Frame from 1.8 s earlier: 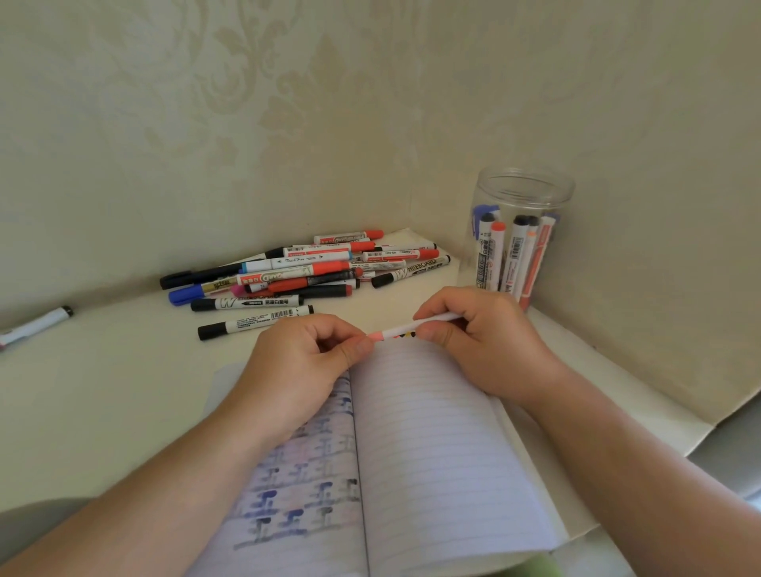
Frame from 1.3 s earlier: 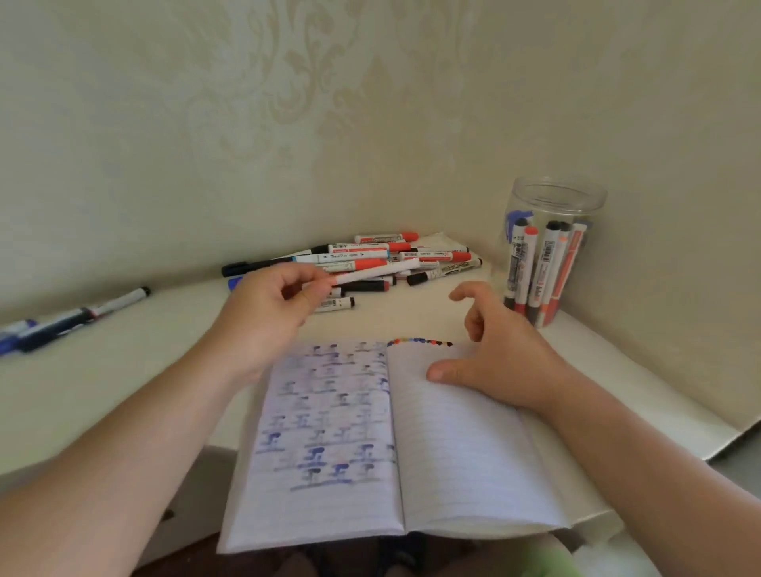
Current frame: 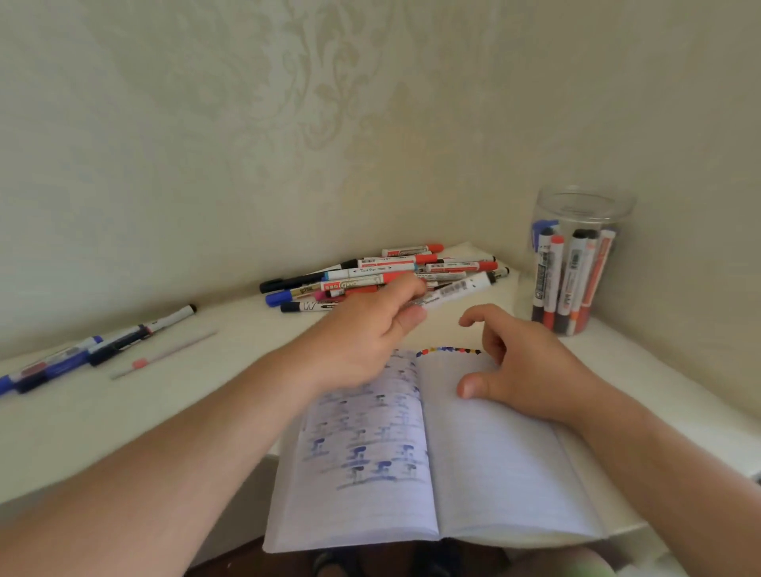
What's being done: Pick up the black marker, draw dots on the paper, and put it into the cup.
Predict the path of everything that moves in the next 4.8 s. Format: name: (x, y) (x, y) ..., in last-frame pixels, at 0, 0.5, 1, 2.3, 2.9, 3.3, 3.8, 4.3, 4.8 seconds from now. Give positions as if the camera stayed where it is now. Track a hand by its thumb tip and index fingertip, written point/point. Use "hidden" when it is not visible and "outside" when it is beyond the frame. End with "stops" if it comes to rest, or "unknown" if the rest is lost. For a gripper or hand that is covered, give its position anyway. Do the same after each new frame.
thin white and pink marker: (164, 355) (164, 355) (187, 353) (528, 263) (491, 299) (665, 94) (558, 255) hidden hidden
white marker with black cap and barcode: (446, 293) (501, 334) (475, 307) (476, 313) (476, 313) (476, 313) (476, 313) (467, 315) (467, 328)
left hand: (422, 308)/(422, 306) (480, 345)/(504, 323) (188, 357)/(163, 371) (478, 385)/(450, 309) (467, 352)/(459, 340) (474, 361)/(458, 360) (471, 358)/(461, 353) (465, 361)/(447, 348) (446, 330)/(445, 300)
right hand: (456, 390)/(461, 336) (475, 327)/(445, 332) (476, 321)/(462, 314) (569, 263)/(580, 279) (510, 301)/(504, 305) (702, 68)/(687, 69) (564, 196)/(580, 227) (476, 320)/(490, 318) (496, 336)/(469, 312)

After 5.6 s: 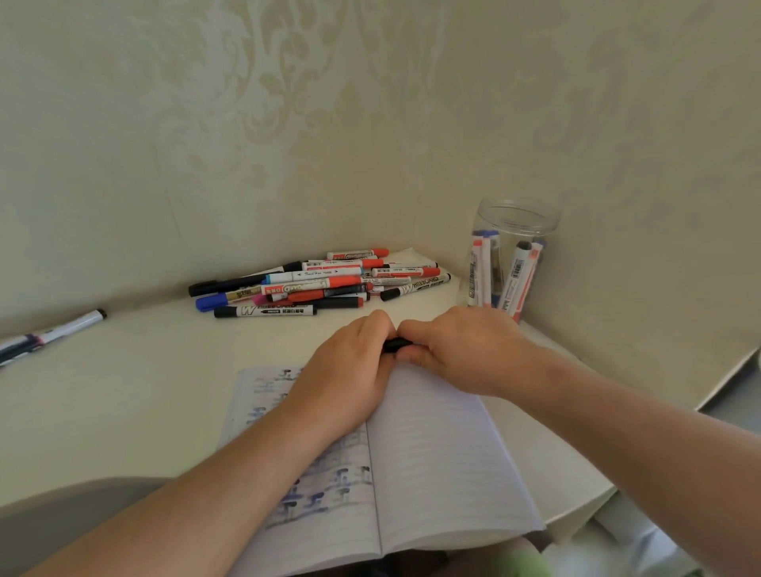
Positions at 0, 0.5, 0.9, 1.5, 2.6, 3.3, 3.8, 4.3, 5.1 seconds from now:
white marker with black cap and barcode: (404, 345) (519, 309) (487, 325) (484, 322) (487, 320) (493, 313) (458, 323) (438, 326) (433, 324)
left hand: (396, 348)/(390, 345) (399, 364)/(430, 361) (432, 389)/(452, 357) (433, 384)/(449, 351) (431, 383)/(446, 349) (398, 353)/(397, 344) (377, 338)/(383, 331) (379, 325)/(384, 339) (387, 318)/(386, 328)
right hand: (393, 351)/(405, 335) (495, 320)/(487, 287) (443, 335)/(456, 332) (451, 336)/(468, 338) (455, 336)/(473, 336) (459, 311)/(472, 305) (465, 325)/(442, 319) (439, 338)/(451, 321) (459, 299)/(470, 310)

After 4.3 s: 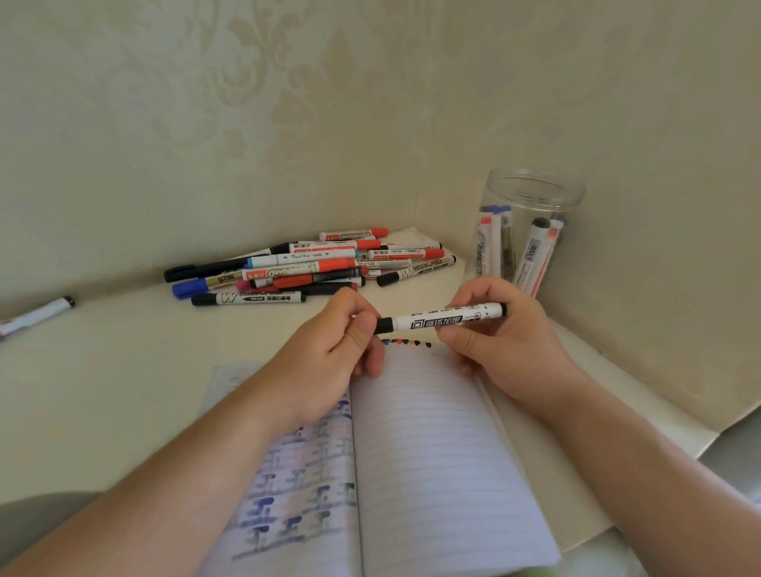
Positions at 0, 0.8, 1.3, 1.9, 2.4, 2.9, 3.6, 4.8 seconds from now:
white marker with black cap and barcode: (438, 318) (431, 315) (548, 178) (520, 213) (499, 240) stops
black-capped whiteboard marker with W logo: (416, 270) (416, 270) (416, 270) (416, 270) (394, 283) (405, 346) (509, 319) (501, 310)
left hand: (368, 316)/(374, 332) (377, 309)/(376, 320) (428, 407)/(403, 363) (422, 400)/(398, 358) (417, 390)/(389, 351) (400, 333)/(385, 369) (406, 369)/(391, 364) (420, 400)/(440, 385)
right hand: (438, 331)/(451, 312) (462, 286)/(474, 300) (546, 159)/(564, 124) (413, 206)/(404, 210) (395, 287)/(385, 285) (397, 354)/(405, 349) (514, 328)/(493, 311) (458, 327)/(477, 332)

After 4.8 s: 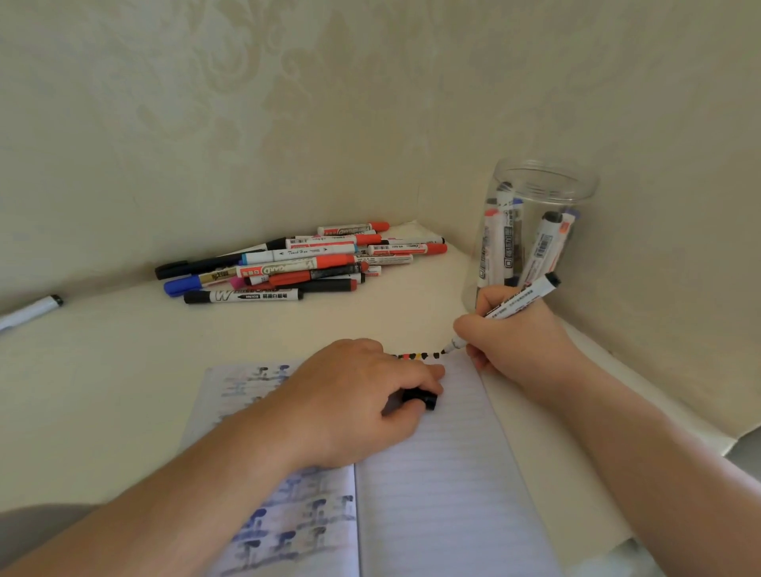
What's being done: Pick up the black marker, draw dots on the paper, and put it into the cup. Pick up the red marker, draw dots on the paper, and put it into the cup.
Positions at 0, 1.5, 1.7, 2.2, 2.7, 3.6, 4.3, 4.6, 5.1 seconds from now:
black-capped whiteboard marker with W logo: (508, 309) (538, 301) (509, 310) (456, 324) (430, 326) (631, 97) (526, 231) (525, 242) (525, 242)
left hand: (423, 405)/(444, 388) (409, 365)/(425, 352) (385, 341)/(405, 331) (396, 344)/(413, 334) (381, 325)/(396, 321) (420, 403)/(405, 354) (416, 400)/(407, 363) (417, 394)/(405, 368) (411, 392)/(395, 389)
right hand: (462, 327)/(482, 333) (468, 305)/(505, 306) (463, 316)/(480, 311) (493, 293)/(434, 319) (449, 319)/(444, 319) (689, 60)/(683, 56) (501, 159)/(547, 213) (384, 235)/(383, 232) (302, 267)/(309, 254)

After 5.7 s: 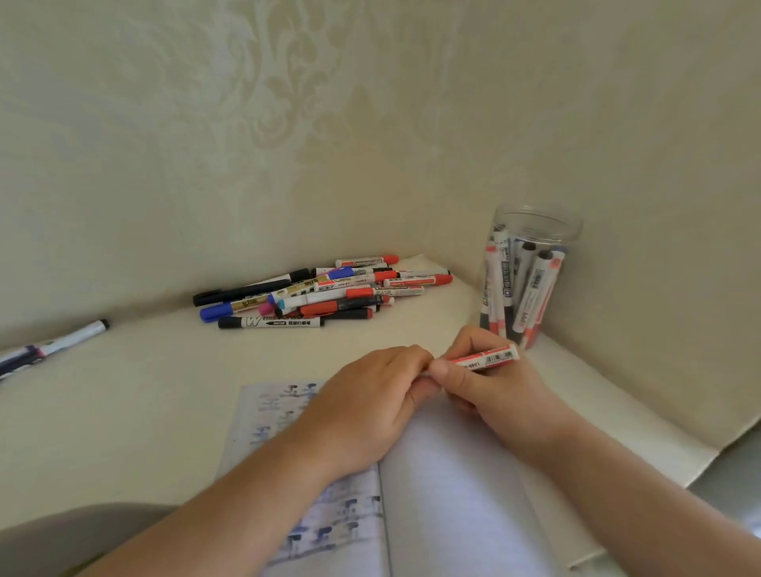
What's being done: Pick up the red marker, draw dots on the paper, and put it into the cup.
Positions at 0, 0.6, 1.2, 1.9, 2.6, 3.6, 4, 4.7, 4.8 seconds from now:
white marker with red cap: (470, 362) (499, 354) (515, 338) (512, 338) (509, 339) (472, 346) (440, 357) (470, 307) (548, 231)
left hand: (436, 379)/(429, 376) (451, 406)/(424, 364) (463, 419)/(482, 374) (466, 419)/(484, 380) (465, 421)/(485, 380) (399, 367)/(402, 357) (400, 363)/(407, 357) (427, 370)/(403, 355) (435, 425)/(415, 387)
right hand: (424, 362)/(451, 376) (476, 340)/(492, 351) (477, 348)/(496, 355) (476, 352)/(498, 353) (475, 352)/(499, 354) (488, 339)/(478, 339) (452, 362)/(447, 352) (491, 314)/(500, 315) (561, 243)/(574, 240)

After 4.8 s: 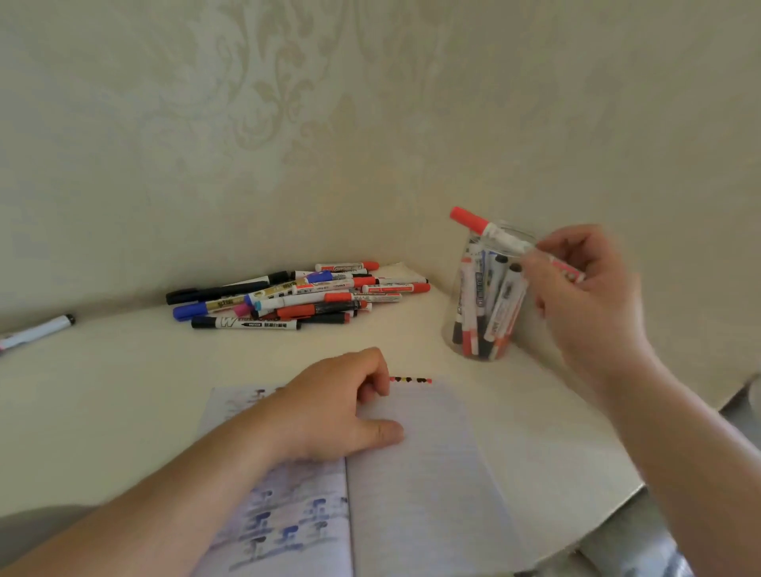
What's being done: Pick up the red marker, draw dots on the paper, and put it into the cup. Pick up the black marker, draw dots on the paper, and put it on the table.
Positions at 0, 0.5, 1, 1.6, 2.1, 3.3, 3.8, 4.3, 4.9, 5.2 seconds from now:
black-bodied marker with red cap: (317, 308) (317, 308) (317, 308) (350, 292) (407, 360) (494, 344) (480, 347) (480, 348) (483, 347) (489, 344)
left hand: (404, 428)/(386, 391) (410, 448)/(389, 421) (408, 440)/(381, 424) (388, 394)/(366, 366) (380, 371)/(389, 347) (417, 415)/(442, 378) (423, 418)/(442, 378) (424, 417)/(442, 377) (424, 419)/(441, 378) (415, 417)/(428, 384)
right hand: (529, 256)/(540, 253) (509, 214)/(517, 204) (358, 314)/(354, 310) (374, 302)/(373, 297) (416, 347)/(429, 361) (455, 354)/(472, 365) (444, 361)/(465, 366) (446, 362)/(467, 367) (448, 359)/(468, 364) (449, 353)/(470, 358)

